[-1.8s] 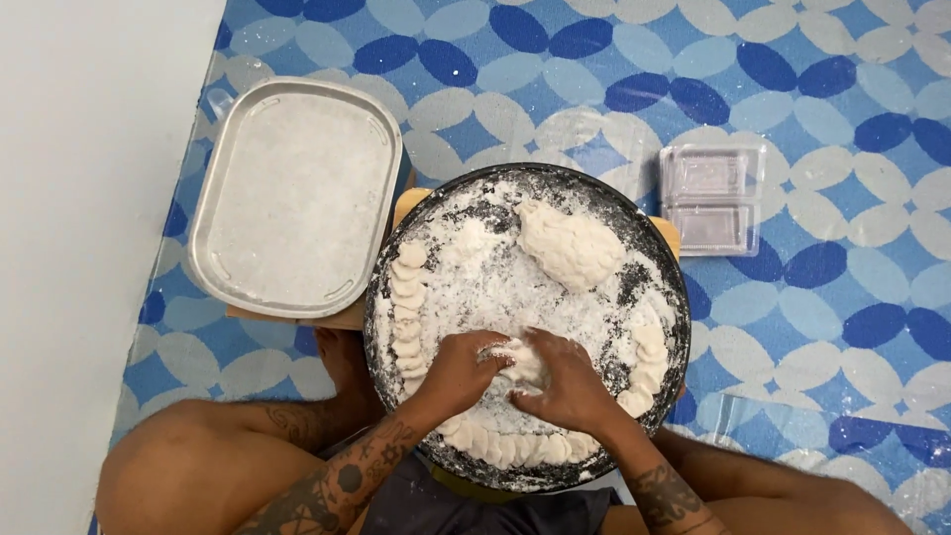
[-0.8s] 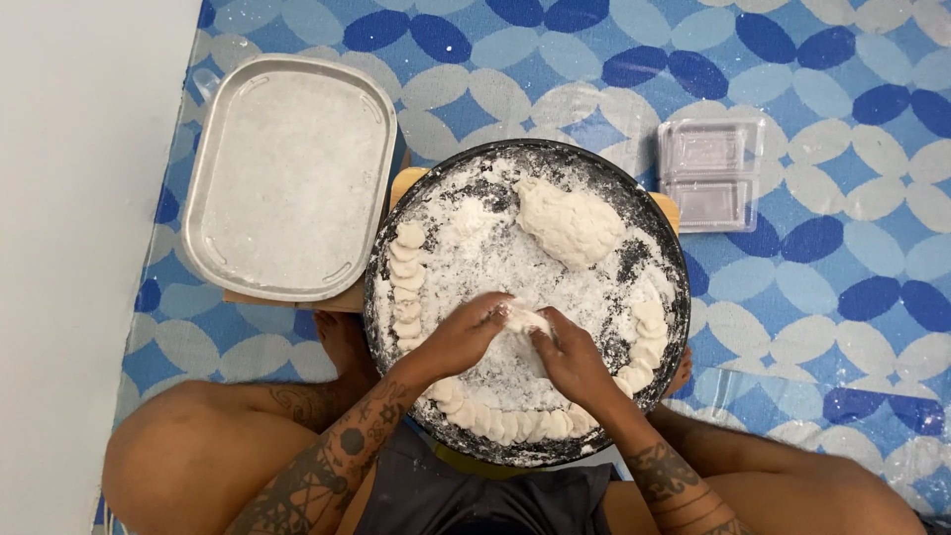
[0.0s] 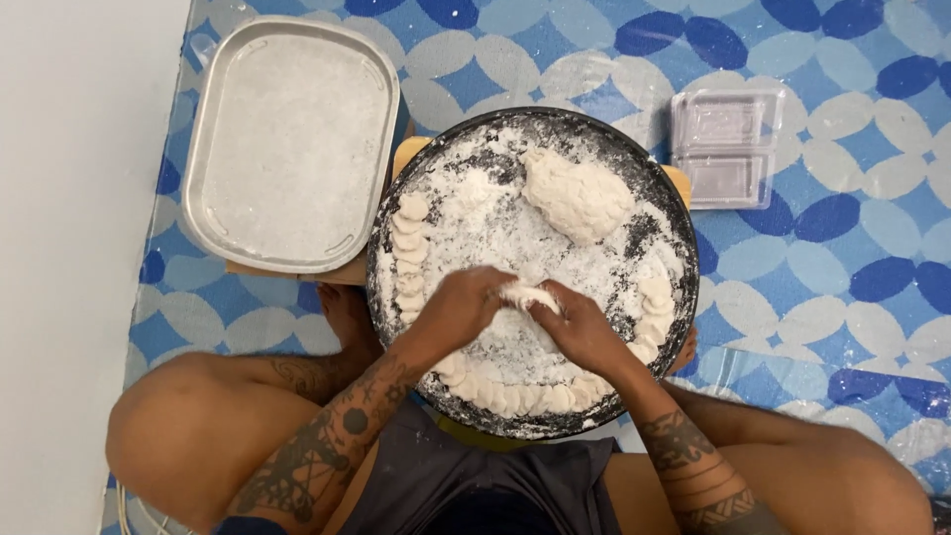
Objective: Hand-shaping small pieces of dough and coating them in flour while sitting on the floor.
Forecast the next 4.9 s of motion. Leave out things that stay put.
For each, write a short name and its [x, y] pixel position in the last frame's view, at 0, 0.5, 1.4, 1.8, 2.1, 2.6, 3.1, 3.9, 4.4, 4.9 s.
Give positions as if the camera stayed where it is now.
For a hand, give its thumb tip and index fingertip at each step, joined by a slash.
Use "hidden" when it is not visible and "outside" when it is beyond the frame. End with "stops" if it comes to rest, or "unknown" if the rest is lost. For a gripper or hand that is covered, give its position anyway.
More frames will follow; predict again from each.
palm-sized lump of white dough: [526, 299] [518, 268] [532, 311] stops
small floured dough disc: hidden hidden hidden [540, 267] [572, 252] [563, 268] [538, 286] [521, 239] [502, 250] [485, 245]
left hand: [502, 303]/[517, 288] [476, 237]/[479, 227] [509, 284]/[515, 269] [533, 290]/[503, 247] [529, 303]/[511, 247] [471, 238]/[467, 217] [471, 225]/[463, 220] [495, 240]/[483, 209] [494, 260]/[482, 236] [477, 252]/[475, 235]
right hand: [527, 308]/[527, 316] [529, 292]/[532, 272] [520, 324]/[531, 266] [551, 280]/[553, 254] [576, 262]/[573, 250] [534, 281]/[561, 258] [521, 302]/[531, 275] [526, 237]/[532, 227] [513, 258]/[522, 234] [493, 262]/[493, 239]

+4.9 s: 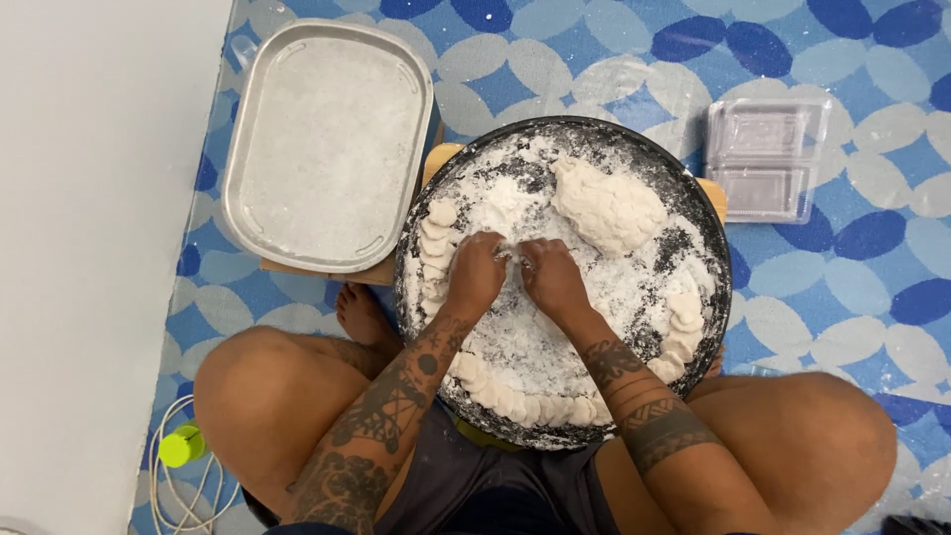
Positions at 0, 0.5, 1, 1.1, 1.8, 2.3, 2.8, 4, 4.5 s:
small floured dough disc: [513, 253] [531, 251] [552, 249] [551, 253] [573, 256] [564, 259] [585, 262] [587, 258] [566, 257]
left hand: [504, 259]/[503, 242] [492, 233]/[487, 223] [541, 258]/[538, 248] [545, 263]/[547, 250] [567, 273]/[555, 250] [570, 273]/[564, 264] [575, 279]/[569, 259] [578, 281]/[573, 252] [558, 270]/[563, 260]
right hand: [520, 270]/[521, 246] [533, 262]/[553, 225] [551, 254]/[560, 239] [558, 258]/[561, 250] [581, 263]/[590, 237] [571, 260]/[561, 261] [599, 261]/[601, 265] [595, 263]/[584, 261] [586, 258]/[578, 255]

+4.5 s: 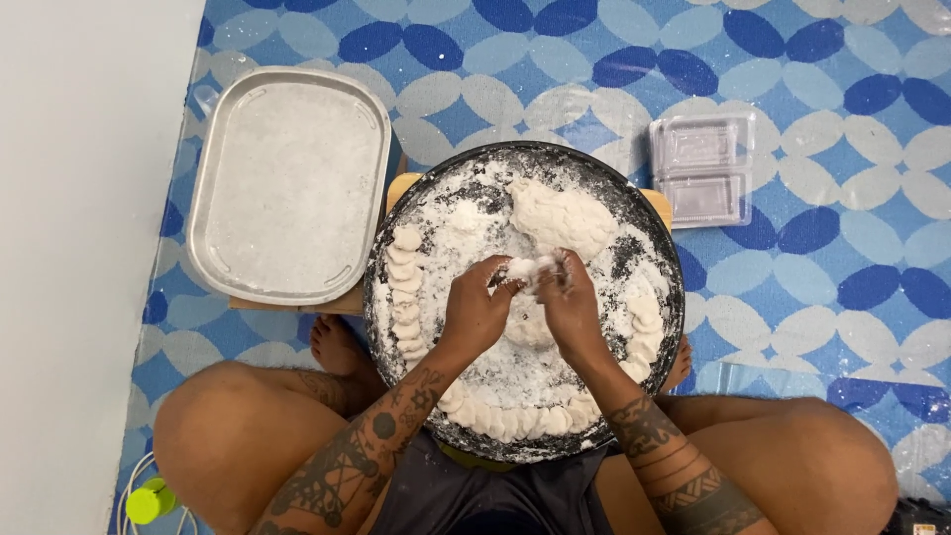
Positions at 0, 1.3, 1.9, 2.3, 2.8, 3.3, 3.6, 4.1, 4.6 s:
left hand: [516, 282]/[521, 272] [519, 281]/[518, 279] [523, 285]/[523, 285] [522, 283]/[518, 284] [513, 261]/[494, 227] [524, 279]/[525, 262] [514, 272]/[512, 254] [525, 282]/[510, 260] [513, 274]/[517, 269]
right hand: [541, 268]/[535, 266] [532, 276]/[519, 277] [536, 285]/[524, 285] [532, 283]/[525, 283] [546, 276]/[558, 247] [539, 266]/[544, 259] [533, 269]/[529, 254] [531, 270]/[530, 269] [539, 275]/[536, 275]

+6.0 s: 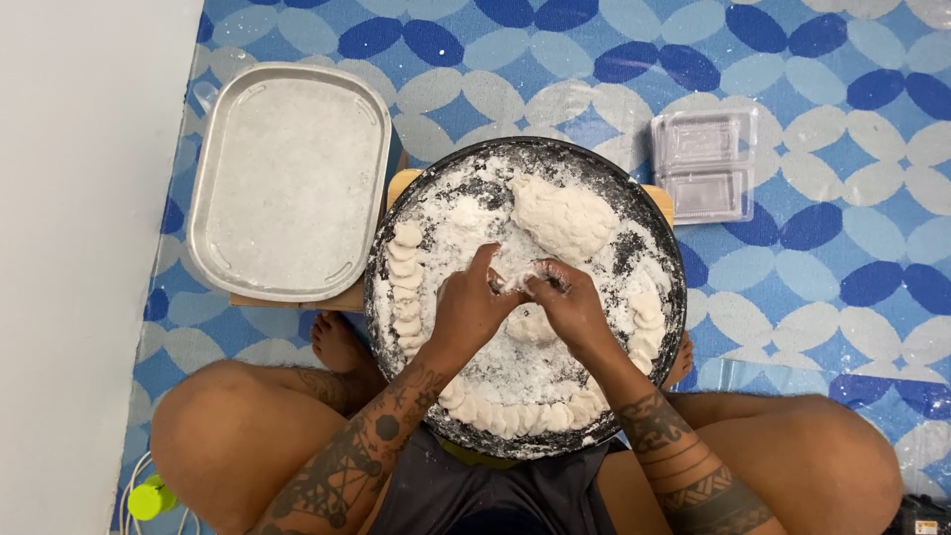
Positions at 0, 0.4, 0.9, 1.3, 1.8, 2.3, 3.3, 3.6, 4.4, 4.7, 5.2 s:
small floured dough disc: [513, 273] [534, 269] [531, 262] [530, 268] [526, 268] [513, 262] [532, 271] [522, 264] [525, 264] stops
left hand: [534, 295]/[498, 253] [534, 278]/[517, 253] [520, 278]/[515, 247] [525, 283]/[522, 266] [525, 283]/[511, 256] [506, 270]/[494, 264] [530, 286]/[516, 272] [517, 275]/[512, 266] [516, 276]/[510, 270] [527, 271]/[505, 240] [519, 269]/[509, 243]
right hand: [547, 275]/[540, 273] [554, 260]/[539, 262] [539, 262]/[533, 257] [540, 258]/[524, 279] [540, 261]/[533, 272] [534, 261]/[525, 271] [536, 275]/[540, 258] [531, 276]/[528, 273] [543, 293]/[539, 302] [544, 267]/[544, 268] [535, 268]/[535, 263]

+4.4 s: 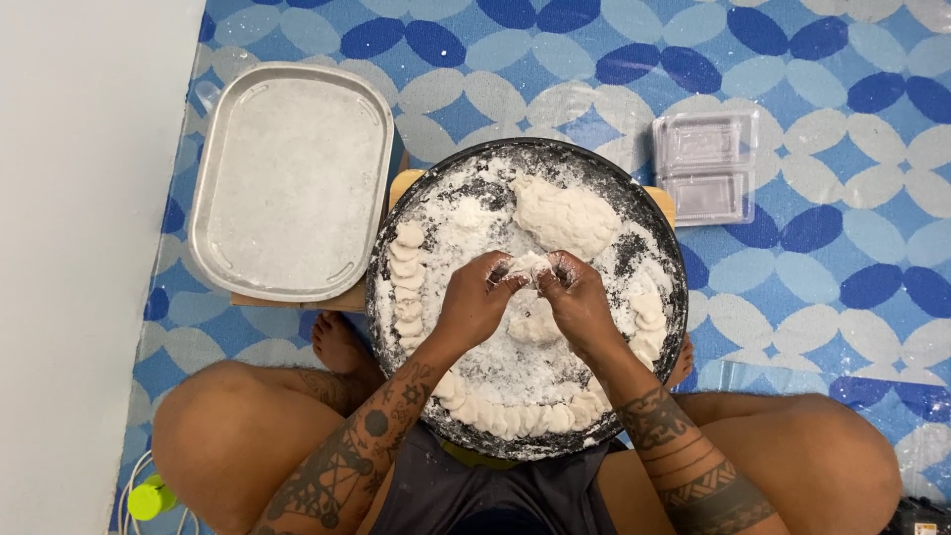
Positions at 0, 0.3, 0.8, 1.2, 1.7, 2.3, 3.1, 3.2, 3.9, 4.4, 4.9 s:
small floured dough disc: [529, 265] [534, 258] [530, 257] [527, 260] [533, 262] [524, 262] [530, 260] [534, 259] [518, 259] [532, 264] [467, 228]
left hand: [520, 276]/[513, 270] [531, 271]/[509, 240] [523, 269]/[513, 243] [516, 264]/[517, 250] [521, 266]/[524, 247] [521, 270]/[511, 245] [517, 267]/[516, 244] [520, 262]/[516, 245] [501, 250]/[510, 248] [510, 257]/[526, 256] [473, 241]/[464, 222]
right hand: [547, 294]/[542, 302] [548, 268]/[548, 269] [539, 268]/[539, 263] [532, 273]/[545, 250] [540, 268]/[553, 251] [533, 275]/[530, 261] [541, 275]/[546, 249] [545, 273]/[551, 247] [533, 271]/[533, 254] [546, 263]/[536, 267] [527, 273]/[520, 267]

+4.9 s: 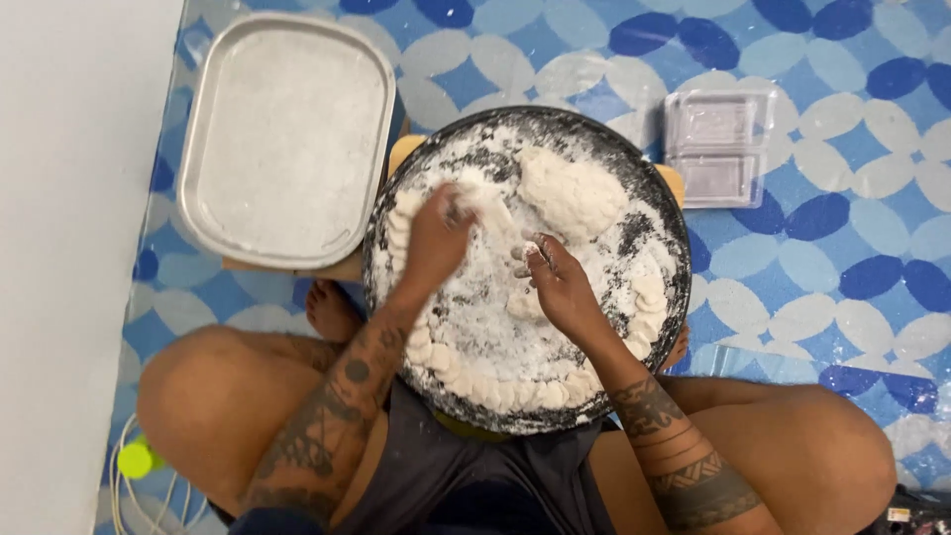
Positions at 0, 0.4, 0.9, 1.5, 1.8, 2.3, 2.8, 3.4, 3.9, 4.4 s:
palm-sized lump of white dough: [526, 303] [529, 304] [528, 305] [531, 297] [539, 280] [546, 288] [506, 257] [522, 288] [519, 296] [514, 280]
small floured dough disc: [470, 198] [414, 202] [415, 185] stops
left hand: [476, 212]/[467, 191] [407, 208]/[402, 196] [409, 190]/[402, 177] [415, 189]/[410, 186] [417, 196]/[399, 170] [515, 279]/[536, 252] [470, 247]/[484, 231] [500, 293]/[508, 264] [496, 299]/[506, 285] [487, 280]/[500, 267]
right hand: [530, 248]/[523, 242] [531, 322]/[533, 282] [536, 327]/[534, 287] [537, 309]/[534, 287] [547, 281]/[540, 273] [546, 271]/[530, 267] [517, 285]/[507, 248] [530, 281]/[531, 275] [506, 323]/[523, 291] [527, 297]/[514, 279]

